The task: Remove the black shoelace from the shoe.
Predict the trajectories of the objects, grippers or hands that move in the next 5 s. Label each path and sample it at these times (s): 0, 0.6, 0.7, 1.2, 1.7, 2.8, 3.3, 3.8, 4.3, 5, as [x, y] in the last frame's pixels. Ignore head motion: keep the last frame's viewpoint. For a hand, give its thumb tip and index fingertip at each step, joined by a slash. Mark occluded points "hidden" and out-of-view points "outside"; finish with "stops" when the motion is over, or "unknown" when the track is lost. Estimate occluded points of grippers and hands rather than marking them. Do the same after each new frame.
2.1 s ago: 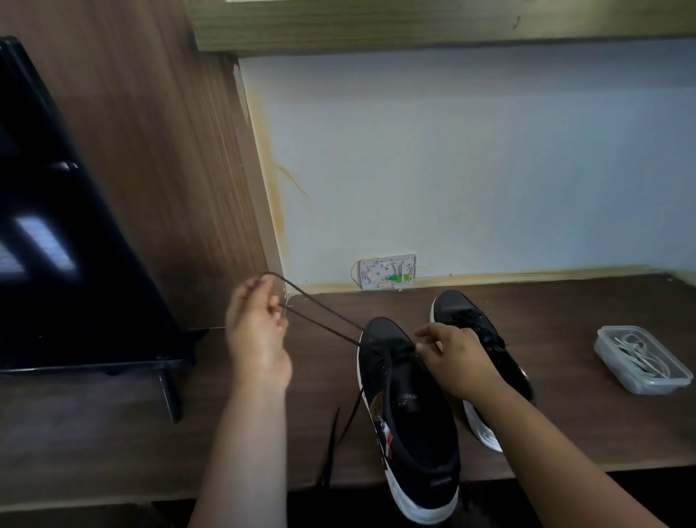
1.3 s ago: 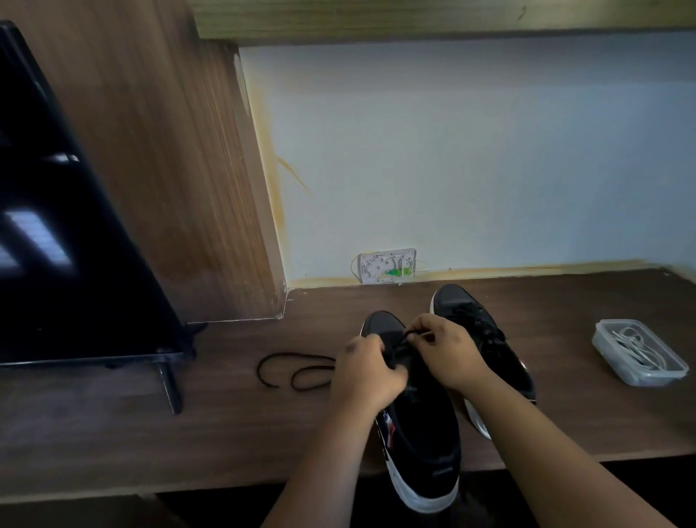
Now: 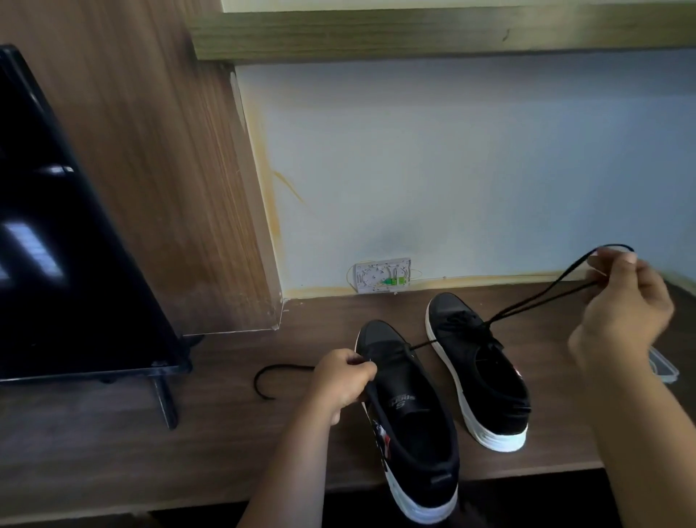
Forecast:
black sneaker with white sole: [408, 419] [416, 421] [415, 419] [409, 419] [407, 418] [408, 420] [419, 440] [411, 419] stops
black shoelace: [484, 322] [335, 374] [333, 373] [351, 337] [347, 377] [340, 347] [305, 389] [301, 376] [308, 368] [407, 347]
left hand: [371, 370]/[374, 368] [403, 355]/[404, 349] [405, 355]/[403, 350] [339, 315]/[342, 319] [347, 315]/[340, 319] [323, 291]/[334, 288] [440, 321]/[449, 322] [389, 363]/[344, 337] [367, 375]/[376, 377] [366, 370]/[373, 379]
right hand: [626, 255]/[599, 255] [428, 376]/[434, 369] [432, 375]/[431, 361] [442, 375]/[432, 357] [441, 376]/[428, 353] [445, 378]/[434, 356] [387, 370]/[394, 288] [411, 366]/[422, 352] [378, 359]/[376, 343] [402, 312]/[419, 303]

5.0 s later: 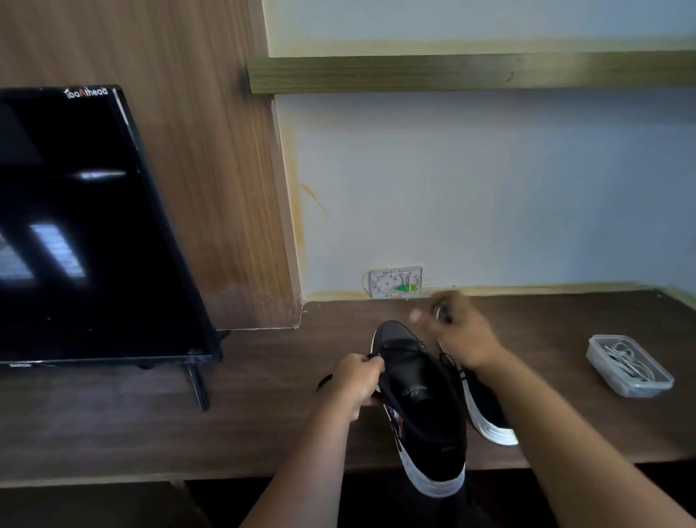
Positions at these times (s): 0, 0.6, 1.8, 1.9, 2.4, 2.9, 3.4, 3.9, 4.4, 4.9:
black sneaker with white sole: [420, 406] [419, 404] [431, 428] [431, 428] [431, 428] [435, 424] [405, 382] [390, 379] stops
black sneaker with white sole: [481, 383] [481, 383] [481, 383] [481, 383] [481, 383] [481, 383] [493, 385] [498, 406] [489, 402] [491, 403]
black shoelace: [419, 343] [498, 287] [359, 354] [341, 359] [278, 402] [270, 413] stops
black shoelace: [474, 332] [474, 332] [474, 332] [474, 332] [474, 332] [474, 332] [474, 332] [473, 353] [474, 353] [468, 359]
left hand: [380, 364]/[387, 372] [389, 358]/[384, 371] [381, 369]/[365, 346] [351, 369]/[348, 355] [271, 411]/[258, 380] [434, 380]/[403, 346] [437, 415]/[437, 371] [464, 354]/[464, 350] [478, 381]/[471, 376] [485, 373]/[474, 363]
right hand: [415, 311]/[430, 305] [519, 251]/[520, 258] [368, 328]/[371, 342] [346, 319]/[341, 348] [298, 406]/[293, 389] [464, 328]/[456, 322] [502, 426]/[523, 421] [518, 363]/[523, 376] [510, 362]/[508, 365] [491, 376]/[490, 359]

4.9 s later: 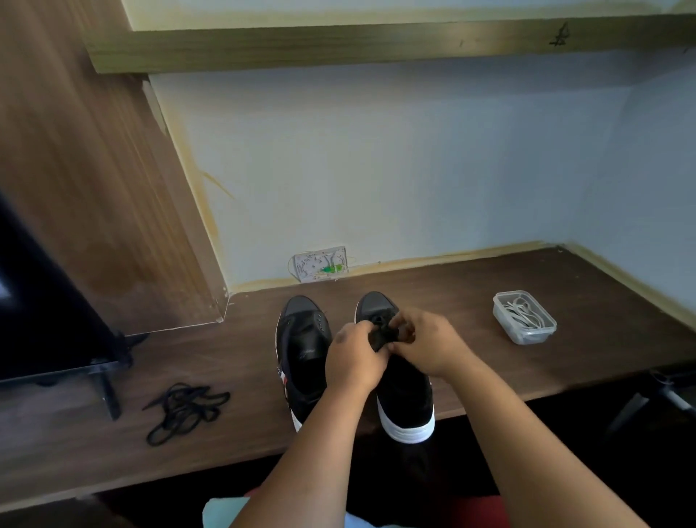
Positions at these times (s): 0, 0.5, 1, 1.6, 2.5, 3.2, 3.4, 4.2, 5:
black shoelace: [384, 330] [385, 329] [394, 326] [392, 327] [385, 329] [393, 324] [437, 307] [395, 326] [389, 333]
left hand: [389, 341]/[380, 333] [376, 332]/[383, 325] [387, 323]/[391, 317] [381, 326]/[388, 318] [381, 326]/[387, 322] [374, 330]/[381, 325] [372, 329]/[376, 327] [380, 330]/[380, 315] [391, 330]/[388, 323]
right hand: [390, 343]/[391, 328] [379, 331]/[392, 318] [402, 325]/[402, 333] [401, 319]/[406, 333] [387, 347]/[398, 340] [407, 321]/[406, 325] [486, 270]/[493, 264] [410, 322]/[409, 328] [401, 337]/[394, 329]

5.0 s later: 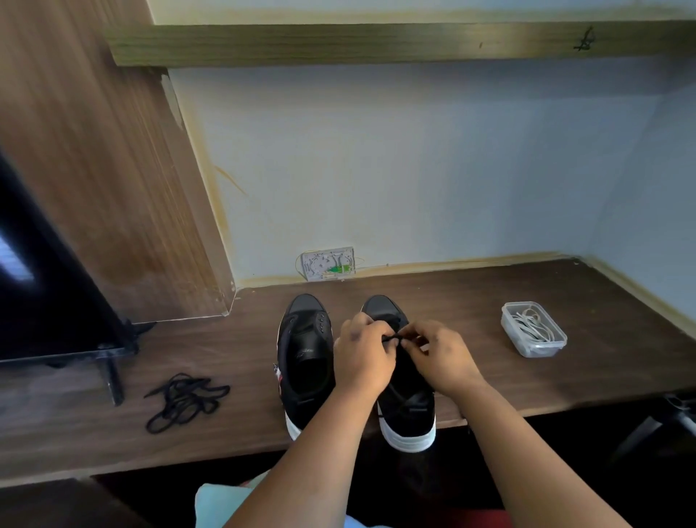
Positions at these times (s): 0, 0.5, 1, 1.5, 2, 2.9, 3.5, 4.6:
black shoelace: [393, 337] [392, 335] [394, 333] [398, 331] [389, 329] [409, 349] [403, 341] [390, 339]
left hand: [394, 334]/[391, 327] [386, 328]/[392, 325] [384, 334]/[388, 341] [390, 330]/[384, 320] [298, 287]/[274, 272] [413, 390]/[402, 392] [373, 346]/[379, 338] [387, 340]/[386, 341]
right hand: [404, 342]/[397, 333] [402, 332]/[399, 334] [401, 336]/[398, 325] [415, 328]/[414, 343] [449, 310]/[448, 310] [430, 331]/[425, 313] [428, 343]/[424, 331] [394, 338]/[395, 336]

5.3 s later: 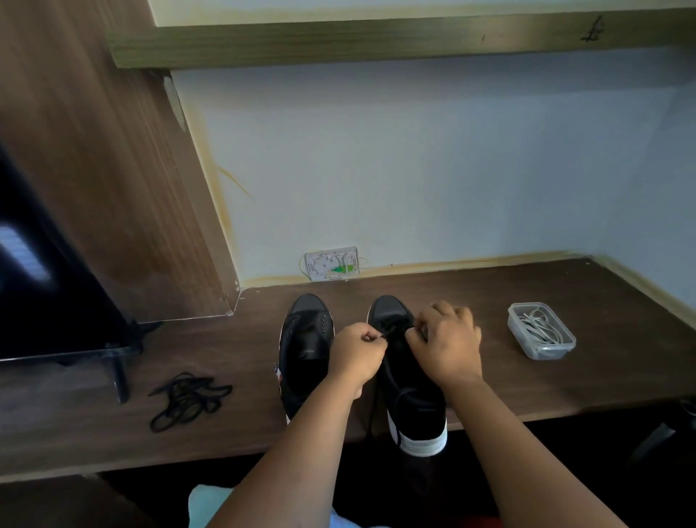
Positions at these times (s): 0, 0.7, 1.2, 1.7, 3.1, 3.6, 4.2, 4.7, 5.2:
black shoelace: [398, 337] [403, 329] [395, 340] [432, 335] [407, 335] [389, 327] [416, 346] [414, 347] [400, 339]
left hand: [382, 339]/[385, 341] [386, 342]/[386, 341] [392, 345]/[391, 343] [384, 342]/[380, 344] [407, 346]/[407, 330] [315, 286]/[323, 286] [414, 348]/[422, 333] [408, 343]/[407, 345] [408, 326]/[391, 345]
right hand: [413, 330]/[418, 334] [424, 319]/[422, 322] [401, 340]/[395, 334] [484, 324]/[483, 322] [410, 352]/[416, 343] [460, 277]/[453, 260] [425, 348]/[427, 334] [429, 354]/[428, 332] [424, 350]/[425, 329]

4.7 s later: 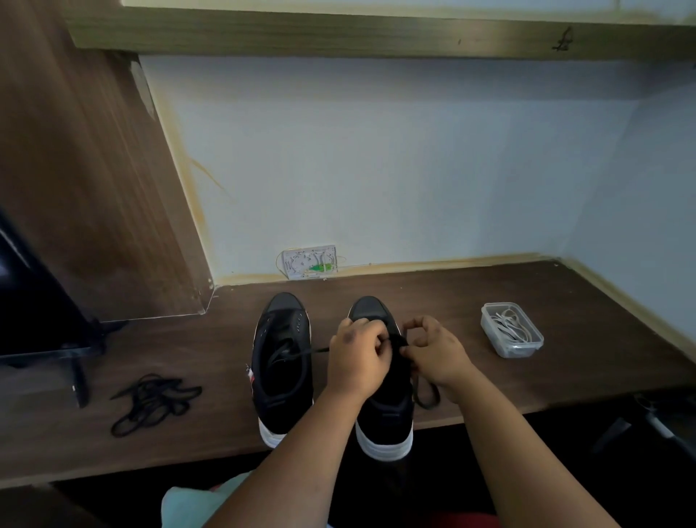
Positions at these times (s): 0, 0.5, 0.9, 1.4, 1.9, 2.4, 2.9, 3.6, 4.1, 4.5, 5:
black sneaker with white sole: [383, 379] [382, 383] [375, 380] [376, 381] [382, 376] [390, 380] [389, 381] [422, 392] [421, 397] [375, 374] [378, 379]
black shoelace: [389, 346] [375, 338] [359, 331] [375, 339] [336, 297] [361, 317] [380, 332] [432, 343] [456, 330] [445, 346] [362, 329]
left hand: [383, 342]/[382, 344] [383, 326]/[366, 344] [327, 315]/[338, 305] [381, 349]/[375, 337] [293, 263]/[291, 257] [378, 348]/[397, 357] [362, 325]/[366, 332] [419, 411]/[398, 411] [425, 362]/[393, 351] [351, 336]/[343, 349] [360, 344]/[358, 343]
right hand: [404, 353]/[403, 332] [399, 349]/[400, 328] [398, 348]/[399, 326] [394, 346]/[396, 320] [407, 339]/[410, 317] [378, 358]/[370, 324] [388, 327]/[383, 332] [467, 273]/[407, 312] [506, 247]/[411, 261] [462, 349]/[462, 327] [373, 333]/[360, 326]

